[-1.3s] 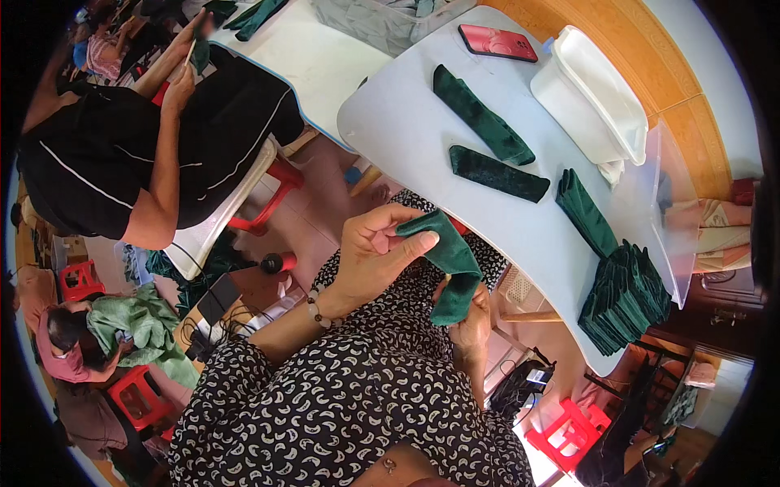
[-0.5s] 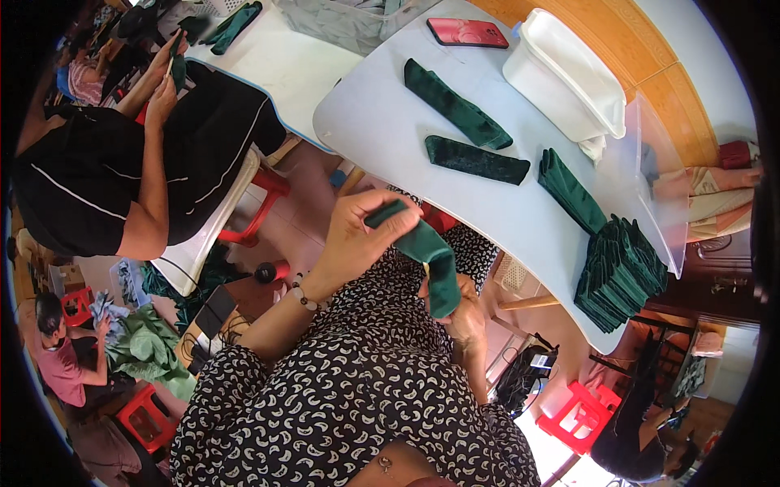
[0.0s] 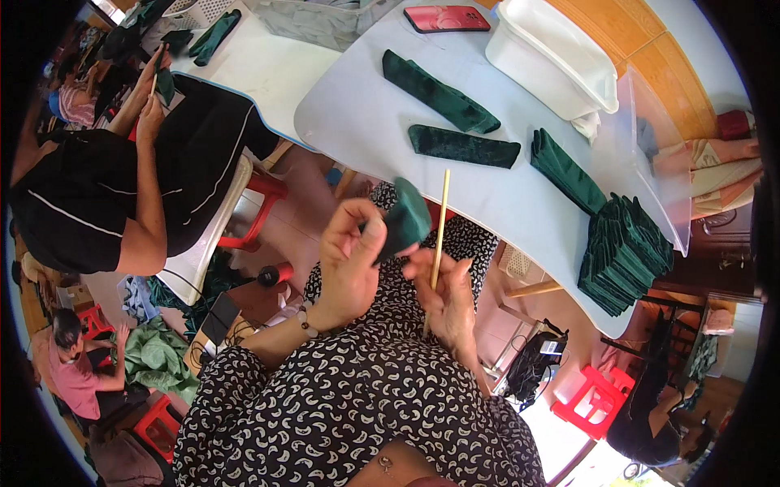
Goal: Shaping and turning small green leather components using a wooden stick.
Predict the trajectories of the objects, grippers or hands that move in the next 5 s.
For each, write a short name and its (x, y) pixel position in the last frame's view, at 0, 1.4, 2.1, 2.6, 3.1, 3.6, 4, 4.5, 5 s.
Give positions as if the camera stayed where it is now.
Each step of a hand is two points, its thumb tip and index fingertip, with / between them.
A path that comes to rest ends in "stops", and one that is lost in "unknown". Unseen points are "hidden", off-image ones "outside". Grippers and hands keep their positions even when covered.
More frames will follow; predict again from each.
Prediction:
green velvet strip: (407, 219) (409, 215) (419, 252) (416, 260) (408, 265) stops
wooden stick: (438, 250) (450, 268) (444, 279) hidden hidden hidden hidden hidden hidden
left hand: (365, 217)/(373, 211) (408, 225)/(415, 206) (400, 230)/(407, 217) (403, 236)/(408, 222) (399, 231)/(414, 217) (399, 233)/(413, 224) (403, 239)/(416, 231) stops
right hand: (463, 255)/(423, 259) (465, 279)/(462, 280) (447, 275)/(443, 277) (441, 281)/(429, 289) (437, 279)/(426, 293) (437, 279)/(424, 291) (439, 281)/(427, 292) (438, 277)/(428, 296) (438, 276)/(429, 288)

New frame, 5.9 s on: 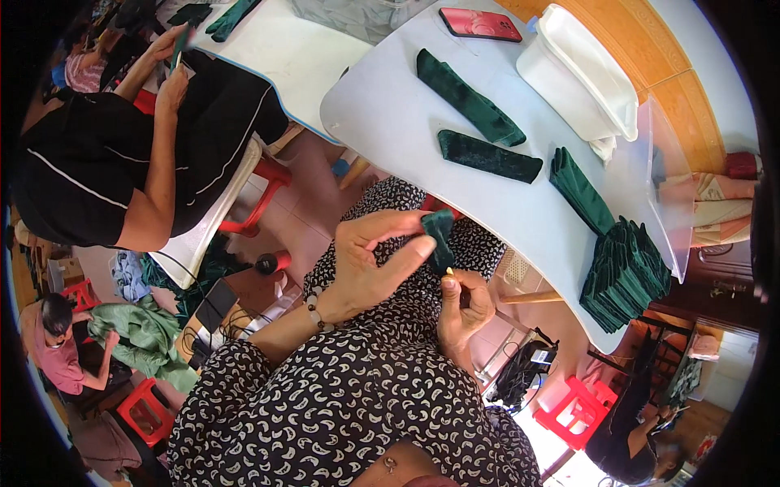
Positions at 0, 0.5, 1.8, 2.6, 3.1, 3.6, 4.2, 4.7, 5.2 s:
green velvet strip: (439, 237) (448, 257) (490, 243) (483, 239) (478, 235) (472, 235) (456, 237) (454, 235) (444, 226)
wooden stick: (450, 272) hidden (484, 274) (478, 269) (474, 266) (465, 269) (463, 267) (455, 270) (448, 258)
left hand: (422, 241)/(427, 215) (437, 256)/(442, 243) (331, 270)/(362, 236) outside outside (418, 184)/(425, 163) (461, 194)/(469, 163) (464, 214)/(474, 210) (449, 187)/(468, 200)
right hand: (449, 275)/(450, 276) (445, 279)/(444, 281) (480, 279)/(476, 274) (469, 275)/(469, 273) (469, 270)/(465, 269) (468, 274)/(464, 270) (473, 270)/(448, 272) (463, 273)/(445, 277) (459, 263)/(440, 267)

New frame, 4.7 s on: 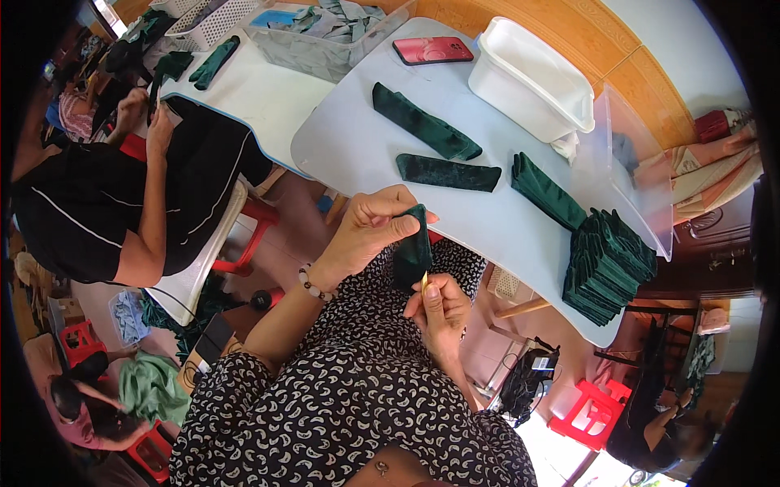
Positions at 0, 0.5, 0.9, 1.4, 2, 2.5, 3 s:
green velvet strip: (413, 246) (401, 237) (399, 213) (412, 238) (414, 259) (381, 224) (381, 222)
wooden stick: (424, 280) (415, 269) (413, 242) (418, 266) (421, 286) (413, 271) (408, 268)
left hand: (420, 225)/(430, 221) (399, 202)/(422, 212) (387, 159)/(411, 171) (418, 180)/(441, 193) (421, 218)/(443, 213) (375, 199)/(407, 197) (390, 196)/(409, 187)
right hand: (432, 282)/(416, 288) (424, 272)/(408, 279) (418, 251)/(411, 250) (414, 287)/(408, 281) (416, 302)/(418, 297) (408, 283)/(409, 278) (407, 277)/(400, 271)

